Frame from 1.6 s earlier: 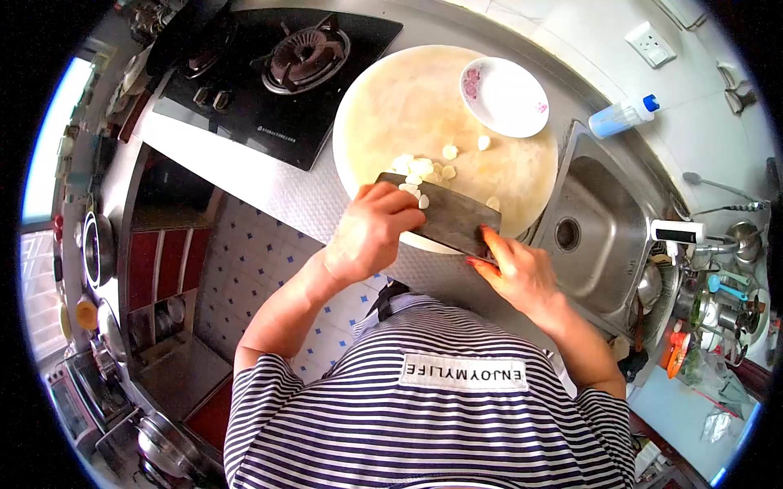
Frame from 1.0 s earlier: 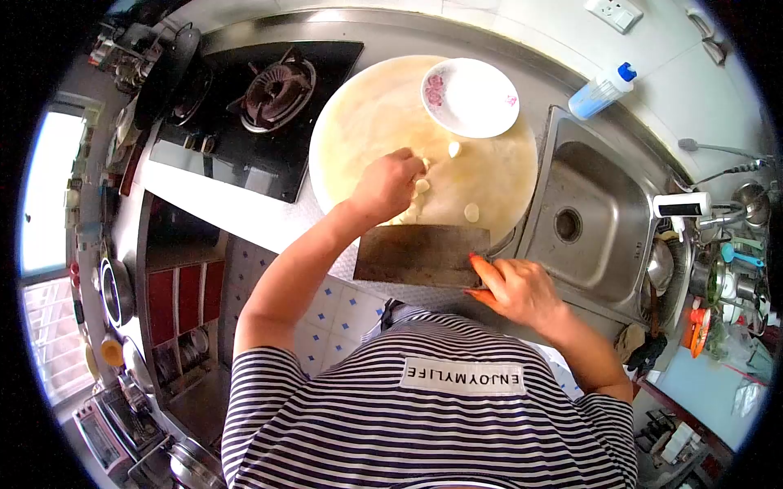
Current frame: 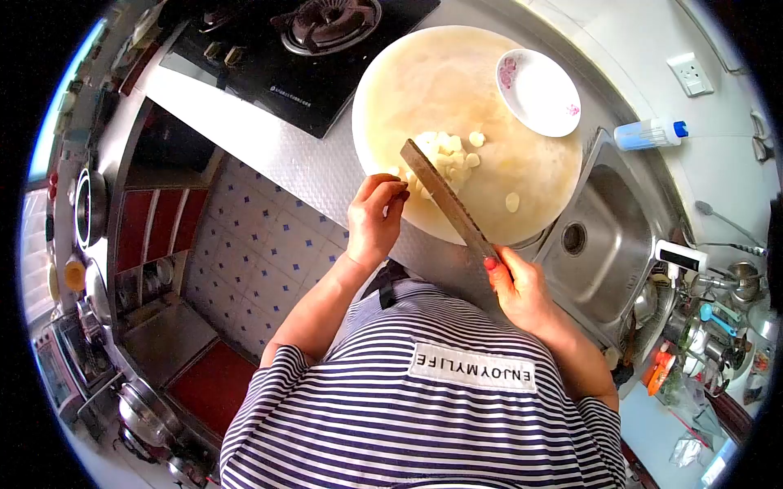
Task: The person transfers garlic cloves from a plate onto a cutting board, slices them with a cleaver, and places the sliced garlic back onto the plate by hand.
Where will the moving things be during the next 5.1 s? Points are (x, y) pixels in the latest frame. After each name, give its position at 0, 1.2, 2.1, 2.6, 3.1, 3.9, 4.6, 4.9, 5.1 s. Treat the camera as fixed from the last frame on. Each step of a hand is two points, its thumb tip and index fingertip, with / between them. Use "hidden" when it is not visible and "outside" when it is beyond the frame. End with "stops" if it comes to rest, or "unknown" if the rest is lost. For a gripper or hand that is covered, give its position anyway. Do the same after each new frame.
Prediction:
right hand: (485, 263)/(485, 250) (484, 261)/(483, 244) (486, 266)/(484, 252) (487, 269)/(484, 256) (495, 273)/(494, 259) (494, 273)/(494, 264) (491, 268)/(492, 265) (494, 273)/(497, 272) (482, 265)/(486, 266)

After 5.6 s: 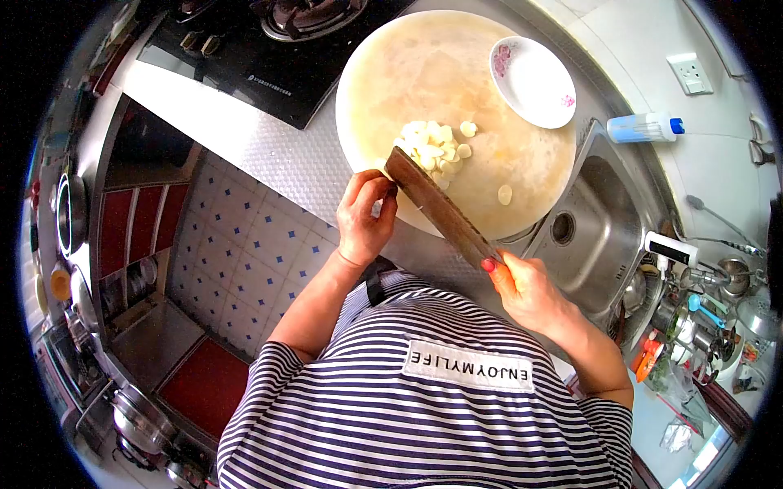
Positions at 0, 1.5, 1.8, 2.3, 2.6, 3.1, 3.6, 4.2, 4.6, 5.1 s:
steel cleaver: (440, 210) (429, 210) (435, 210) (431, 208) (424, 202) (429, 202) (426, 199) (420, 195) (454, 185) (458, 212)
left hand: (389, 195)/(390, 183) (386, 195)/(384, 185) (386, 194)/(386, 182) (388, 193)/(386, 184) (386, 194)/(384, 184) (387, 193)/(385, 184) (386, 193)/(384, 184) (385, 193)/(384, 185) (369, 174)/(375, 158) (408, 188)/(435, 176)
right hand: (488, 268)/(489, 265) (477, 262)/(475, 246) (482, 268)/(485, 259) (478, 265)/(483, 262) (470, 259)/(475, 257) (478, 262)/(480, 256) (472, 255)/(480, 259) (460, 242)/(471, 253) (492, 251)/(496, 230) (497, 265)/(504, 228)

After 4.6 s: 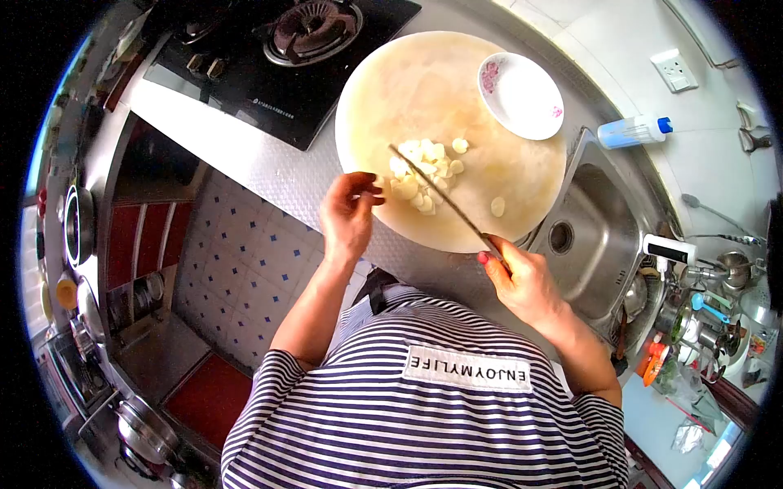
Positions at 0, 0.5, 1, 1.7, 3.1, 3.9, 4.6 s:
steel cleaver: (445, 199) (451, 225) (514, 237) (476, 199) (563, 127) (580, 130) (596, 154)
pile of garlic slices: (422, 171) (422, 171) (431, 192) (442, 169) (545, 94) (531, 93) (524, 91)
left hand: (367, 192)/(373, 177) (403, 204)/(428, 191) (471, 154)/(484, 148) (446, 188)/(438, 141) (547, 97)/(548, 83) (550, 102)/(559, 93) (523, 110)/(526, 76)
right hand: (484, 260)/(487, 240) (492, 274)/(495, 237) (517, 300)/(519, 297) (479, 244)/(477, 266) (561, 154)/(562, 171) (578, 162)/(576, 178) (590, 191)/(590, 207)

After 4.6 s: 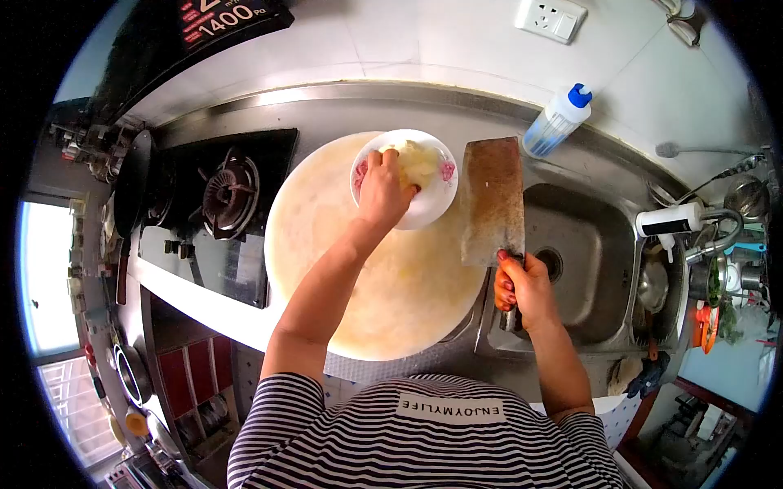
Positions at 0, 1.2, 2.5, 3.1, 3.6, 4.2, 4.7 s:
steel cleaver: (494, 204) (422, 278) (365, 279) (451, 204) (479, 243) (493, 251) (502, 246)
left hand: (413, 190)/(394, 156) (345, 269)/(363, 257) (328, 259)/(331, 237) (414, 166)/(419, 160) (386, 236)/(375, 224) (378, 207)/(378, 203) (392, 209)/(406, 204)
right hand: (500, 253)/(508, 271) (449, 329)/(457, 339) (387, 322)/(405, 345) (466, 244)/(478, 262) (492, 288)/(502, 314) (498, 302)/(505, 319) (505, 301)/(510, 317)

